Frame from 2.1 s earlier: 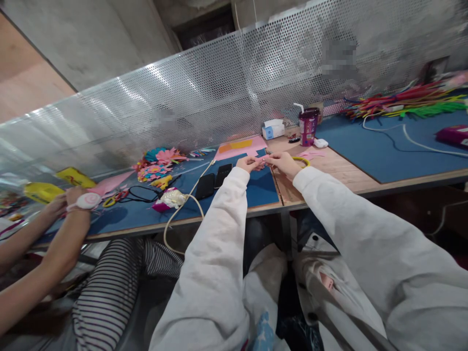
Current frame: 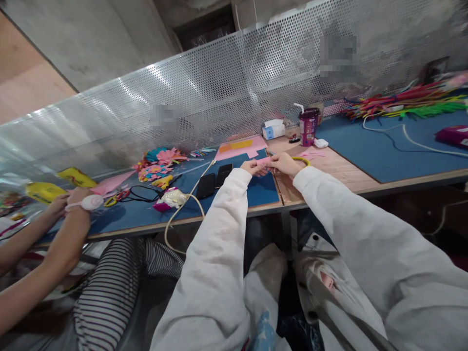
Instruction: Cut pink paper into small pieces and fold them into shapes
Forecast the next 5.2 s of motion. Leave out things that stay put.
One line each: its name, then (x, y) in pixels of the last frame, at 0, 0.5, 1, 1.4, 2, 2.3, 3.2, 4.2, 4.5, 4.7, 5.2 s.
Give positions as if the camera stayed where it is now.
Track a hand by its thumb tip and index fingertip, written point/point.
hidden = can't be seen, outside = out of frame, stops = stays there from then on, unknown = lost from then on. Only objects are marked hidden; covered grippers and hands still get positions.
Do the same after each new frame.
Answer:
left hand: (268, 165)/(266, 168) (266, 165)/(263, 169) (265, 164)/(264, 166) (263, 162)/(264, 163) (260, 163)/(263, 163) (260, 161)/(264, 163) (260, 160)/(264, 161) (255, 151)/(263, 162) (258, 159)/(264, 162) (258, 161)/(265, 163) (258, 159)/(259, 156)
right hand: (262, 165)/(269, 168) (266, 150)/(266, 163) (265, 154)/(266, 162) (263, 161)/(265, 165) (266, 162)/(265, 162) (265, 163)/(266, 163) (266, 162)/(265, 163) (266, 165)/(259, 160) (265, 165)/(259, 160) (265, 162)/(263, 162) (263, 162)/(266, 167)

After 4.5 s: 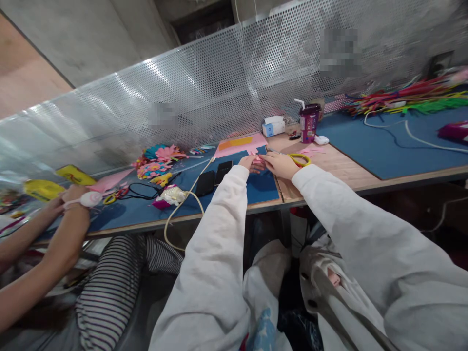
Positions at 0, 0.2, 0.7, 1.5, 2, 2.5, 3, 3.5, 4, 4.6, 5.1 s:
left hand: (258, 156)/(264, 160) (257, 158)/(264, 160) (257, 156)/(259, 153) (263, 156)/(257, 156) (263, 157)/(259, 156) (266, 163)/(260, 155) stops
right hand: (265, 162)/(259, 157) (265, 159)/(263, 160) (263, 159)/(266, 164) (265, 159)/(265, 162) (265, 159)/(264, 161) (266, 159)/(265, 161) (267, 159)/(266, 161) (261, 154)/(268, 167) stops

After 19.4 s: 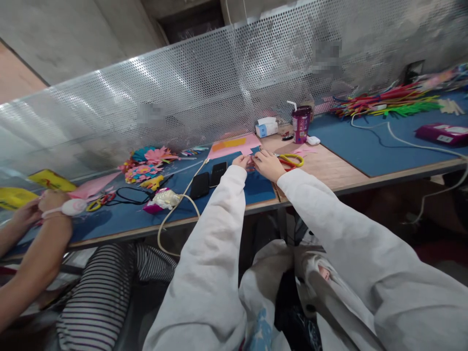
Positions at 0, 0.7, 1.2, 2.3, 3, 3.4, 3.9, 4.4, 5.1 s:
left hand: (252, 155)/(253, 157) (252, 155)/(252, 159) (254, 157)/(255, 159) (254, 159)/(253, 159) (256, 159)/(254, 160) (259, 162)/(256, 163) stops
right hand: (254, 163)/(252, 160) (254, 165)/(251, 161) (254, 161)/(257, 165) stops

